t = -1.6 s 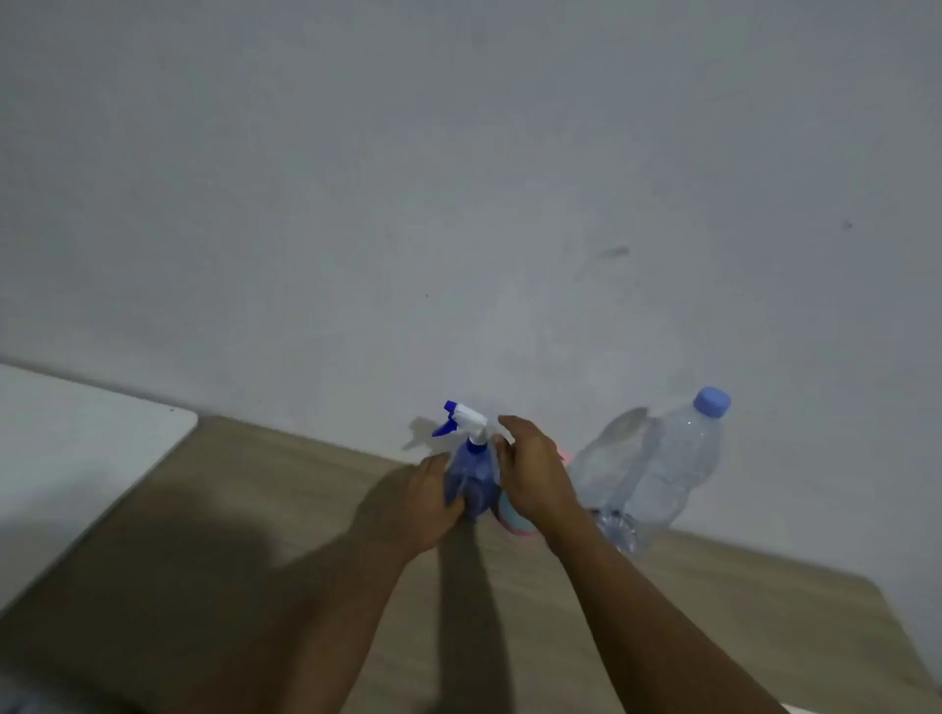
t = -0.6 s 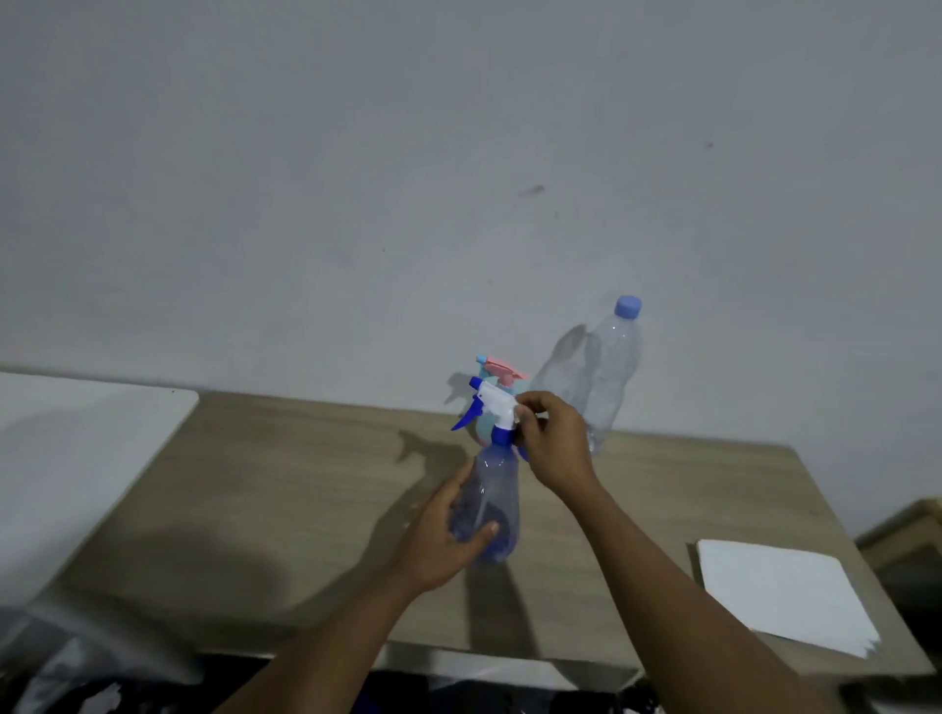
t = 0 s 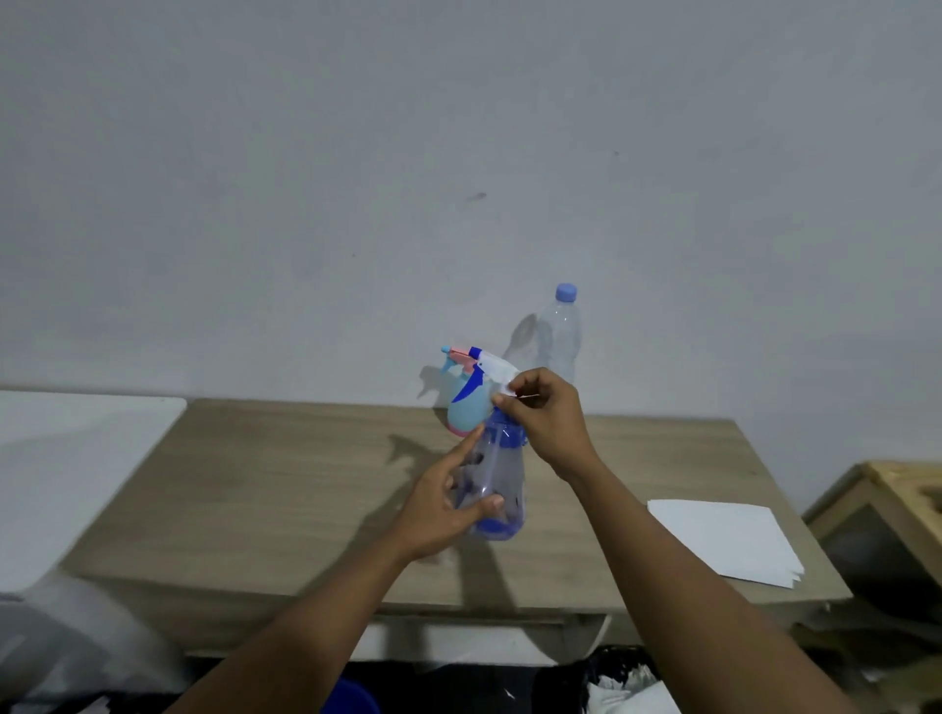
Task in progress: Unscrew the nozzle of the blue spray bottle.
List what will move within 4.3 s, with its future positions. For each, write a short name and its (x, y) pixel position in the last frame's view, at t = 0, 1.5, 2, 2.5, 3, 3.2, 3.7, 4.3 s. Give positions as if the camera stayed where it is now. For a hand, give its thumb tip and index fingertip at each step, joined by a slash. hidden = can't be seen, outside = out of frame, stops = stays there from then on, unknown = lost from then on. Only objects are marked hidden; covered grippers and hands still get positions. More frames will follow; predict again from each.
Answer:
translucent blue spray bottle body: (497, 480) (495, 487) (493, 484) (491, 478) (489, 474) (487, 471) (488, 475) (444, 492)
white and blue spray nozzle with tube: (495, 372) (495, 370) (495, 369) (490, 365) (486, 362) (486, 356) (477, 363) (562, 387)
left hand: (505, 500)/(483, 428) (495, 502)/(482, 421) (492, 497)/(477, 421) (490, 493)/(475, 417) (487, 489)/(473, 414) (486, 487)/(471, 411) (488, 492)/(476, 417) (447, 532)/(433, 472)
right hand: (496, 399)/(511, 396) (501, 390)/(509, 379) (496, 386)/(507, 377) (499, 384)/(504, 372) (492, 383)/(503, 370) (499, 377)/(502, 366) (493, 379)/(497, 365) (568, 405)/(575, 394)

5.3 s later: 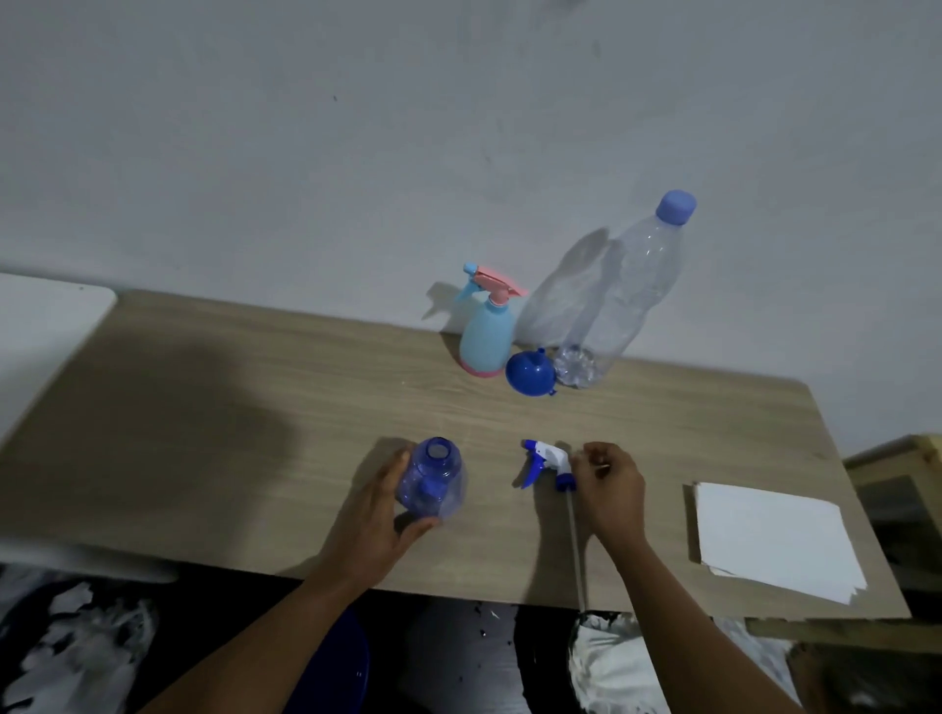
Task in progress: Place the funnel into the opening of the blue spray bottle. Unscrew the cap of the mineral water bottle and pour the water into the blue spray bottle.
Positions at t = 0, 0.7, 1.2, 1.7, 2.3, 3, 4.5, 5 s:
translucent blue spray bottle body: (433, 480) (435, 466) (433, 464) (429, 484) (430, 491) (430, 503) hidden (621, 619)
blue plastic funnel: (530, 372) (520, 385) (527, 385) (544, 415) (498, 423) (448, 430) stops
large clear mineral water bottle: (626, 294) (626, 294) (626, 294) (626, 294) (626, 294) (626, 294) (647, 319) (731, 472)
light blue bottle cap: (676, 208) (676, 208) (676, 208) (676, 208) (676, 208) (676, 208) (690, 231) (815, 389)
left hand: (442, 515)/(407, 443) (430, 502)/(405, 446) (429, 498)/(406, 445) (434, 514)/(404, 449) (423, 514)/(404, 458) (420, 509)/(412, 458) (653, 296)/(632, 249) (763, 477)/(753, 410)
right hand: (575, 454)/(581, 450) (519, 395)/(531, 361) (508, 395)/(539, 368) (526, 423)/(547, 412) (492, 425)/(507, 369) (414, 482)/(444, 375) (712, 307)/(701, 282) (803, 490)/(814, 441)

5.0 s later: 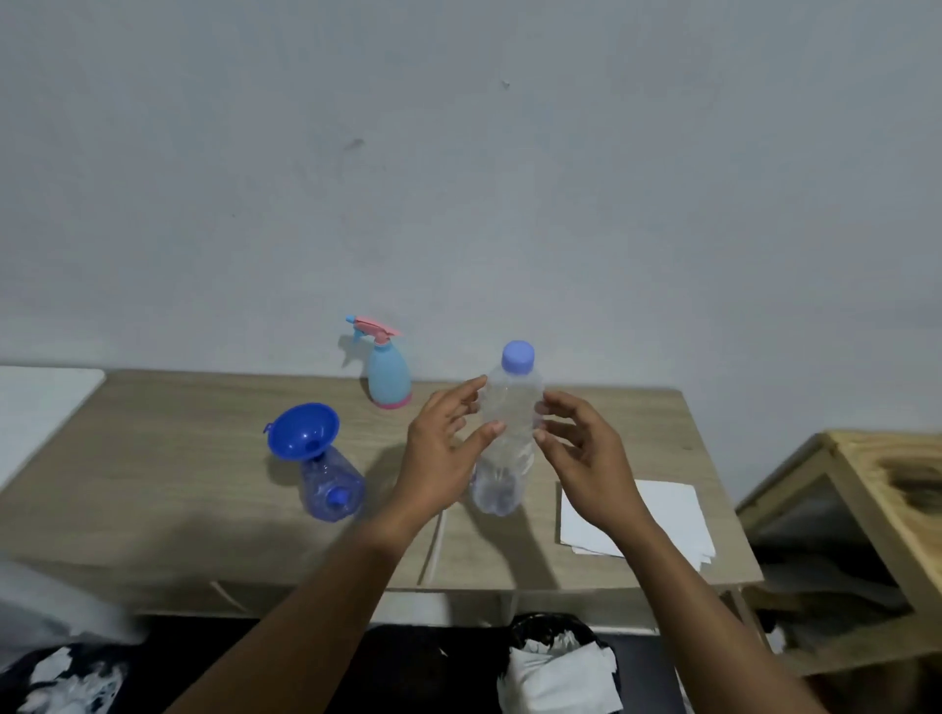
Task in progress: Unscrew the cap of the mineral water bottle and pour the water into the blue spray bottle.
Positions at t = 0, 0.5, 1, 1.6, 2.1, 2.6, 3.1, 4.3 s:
large clear mineral water bottle: (506, 434) (524, 475) (518, 480) (517, 479) (516, 478) (516, 473) (515, 471) (499, 457)
light blue bottle cap: (517, 356) (530, 399) (531, 406) (526, 399) (524, 397) (527, 394) (524, 388) (373, 536)
left hand: (501, 425)/(483, 377) (498, 441)/(503, 417) (520, 403)/(537, 382) (543, 405)/(526, 384) (555, 401)/(530, 383) (531, 400)/(527, 376) (534, 395)/(524, 381) (386, 555)/(362, 552)
right hand: (540, 435)/(544, 398) (511, 502)/(556, 427) (515, 492)/(555, 412) (510, 489)/(550, 417) (509, 486)/(549, 414) (510, 484)/(548, 415) (510, 483)/(552, 415) (486, 475)/(534, 409)

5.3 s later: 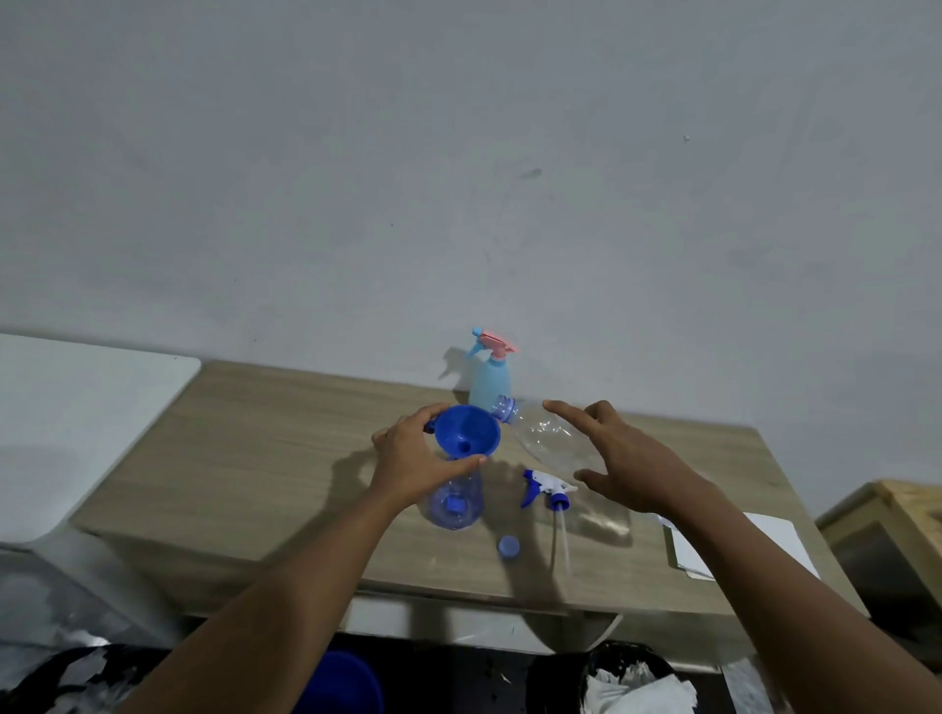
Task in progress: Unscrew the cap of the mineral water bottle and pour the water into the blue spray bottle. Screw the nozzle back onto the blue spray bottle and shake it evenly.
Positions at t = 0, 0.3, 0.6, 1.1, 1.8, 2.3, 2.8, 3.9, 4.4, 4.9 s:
translucent blue spray bottle body: (456, 498) (456, 498) (456, 498) (456, 498) (456, 498) (456, 498) (456, 498) (457, 497) (452, 487) (428, 486)
blue plastic funnel: (467, 433) (467, 432) (468, 434) (467, 434) (468, 435) (468, 434) (467, 435) (468, 432) (532, 446) (474, 502)
large clear mineral water bottle: (584, 449) (619, 441) (636, 427) (640, 416) (642, 417) (624, 452) (642, 460) stops
left hand: (484, 456)/(454, 408) (486, 455)/(455, 407) (487, 457)/(456, 409) (486, 458)/(456, 409) (489, 459)/(456, 410) (489, 460)/(457, 411) (489, 465)/(454, 413) (465, 487)/(448, 455) (461, 488)/(450, 451) (438, 487)/(420, 450)
right hand: (574, 468)/(550, 393) (583, 446)/(541, 386) (590, 433)/(537, 380) (592, 425)/(530, 381) (599, 427)/(538, 380) (610, 458)/(666, 387) (624, 474)/(703, 410) (464, 464)/(482, 388) (517, 453)/(542, 418) (470, 518)/(474, 478)

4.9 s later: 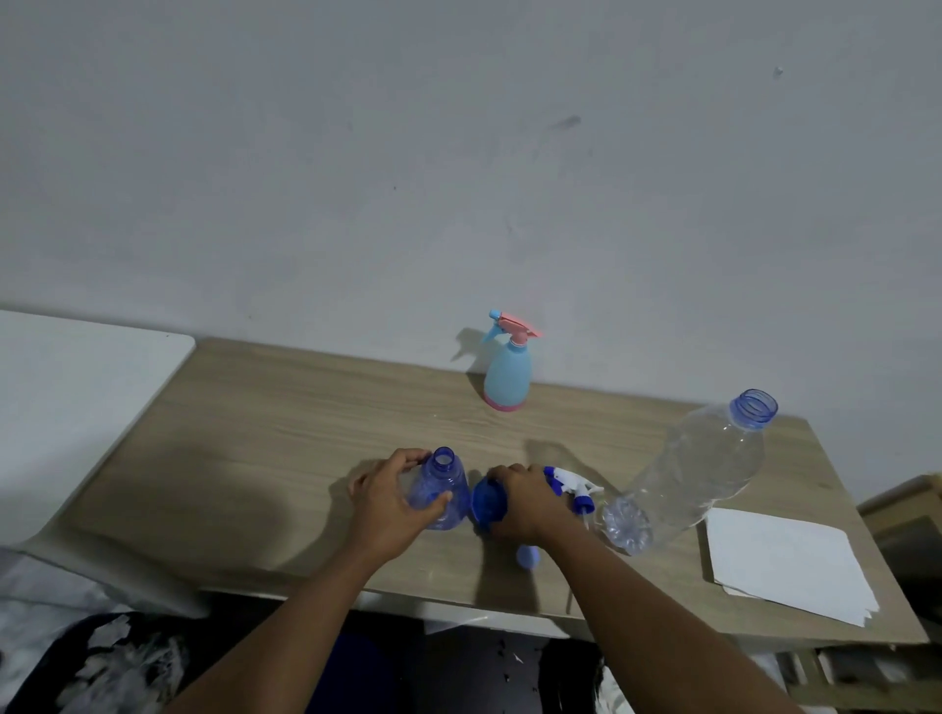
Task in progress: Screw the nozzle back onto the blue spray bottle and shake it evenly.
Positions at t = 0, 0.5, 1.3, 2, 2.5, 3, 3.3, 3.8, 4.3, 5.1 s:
translucent blue spray bottle body: (439, 490) (438, 490) (438, 491) (446, 476) (492, 489) (551, 511) (564, 492) (557, 489) (548, 469) (546, 457)
white and blue spray nozzle with tube: (573, 484) (559, 479) (552, 484) (555, 435) (676, 223) (661, 293) (628, 350) (601, 353) (600, 332) (606, 321)
left hand: (450, 500)/(429, 458) (444, 503)/(427, 459) (443, 522)/(427, 453) (461, 514)/(431, 440) (495, 510)/(473, 427) (560, 535)/(529, 426) (572, 502)/(543, 403) (563, 495)/(532, 401) (558, 482)/(524, 383) (552, 473)/(522, 374)
right hand: (485, 527)/(489, 480) (562, 498)/(562, 475) (545, 502)/(562, 470) (562, 465)/(568, 427) (648, 275)/(685, 222) (635, 326)/(655, 269) (608, 367)/(617, 316) (595, 373)/(603, 325) (589, 360)/(579, 330) (592, 353)/(583, 326)

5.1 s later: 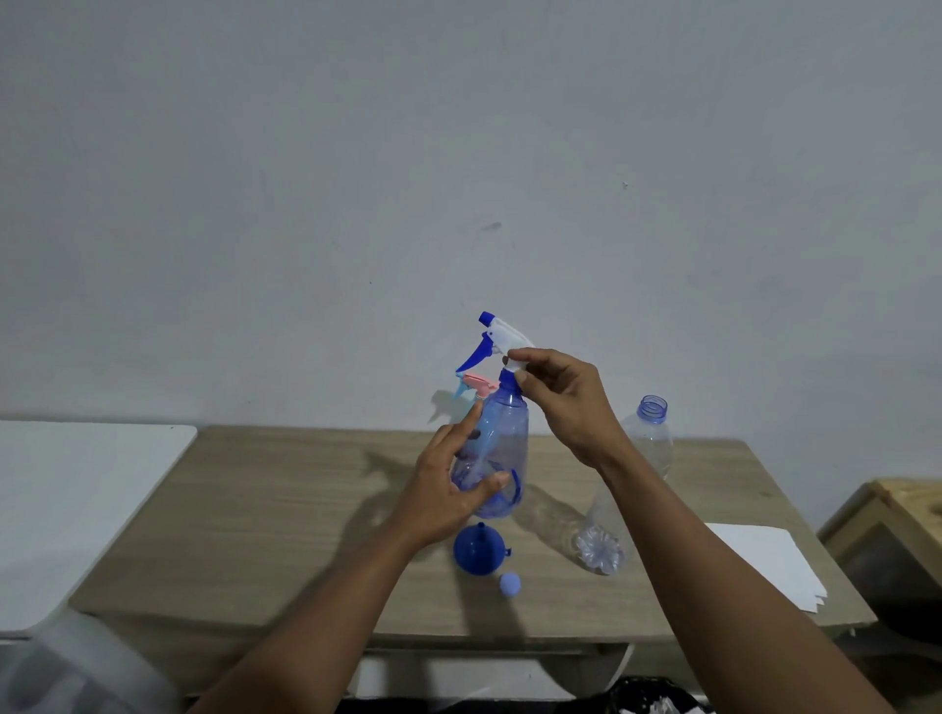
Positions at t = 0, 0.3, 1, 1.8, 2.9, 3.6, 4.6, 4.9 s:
translucent blue spray bottle body: (495, 453) (495, 456) (495, 455) (499, 459) (504, 474) (557, 580) (568, 583) (483, 483)
white and blue spray nozzle with tube: (503, 337) (503, 340) (501, 338) (505, 339) (518, 357) (510, 477) (507, 487) (470, 408)
left hand: (505, 473)/(474, 400) (505, 475)/(476, 399) (507, 475)/(475, 399) (512, 478)/(477, 397) (505, 501)/(487, 428) (387, 590)/(334, 549) (390, 595)/(338, 542) (390, 597)/(339, 518)
right hand: (519, 375)/(509, 356) (516, 375)/(511, 358) (512, 374)/(509, 356) (512, 382)/(512, 357) (515, 363)/(507, 357) (499, 463)/(489, 483) (491, 478)/(506, 492) (467, 414)/(480, 425)

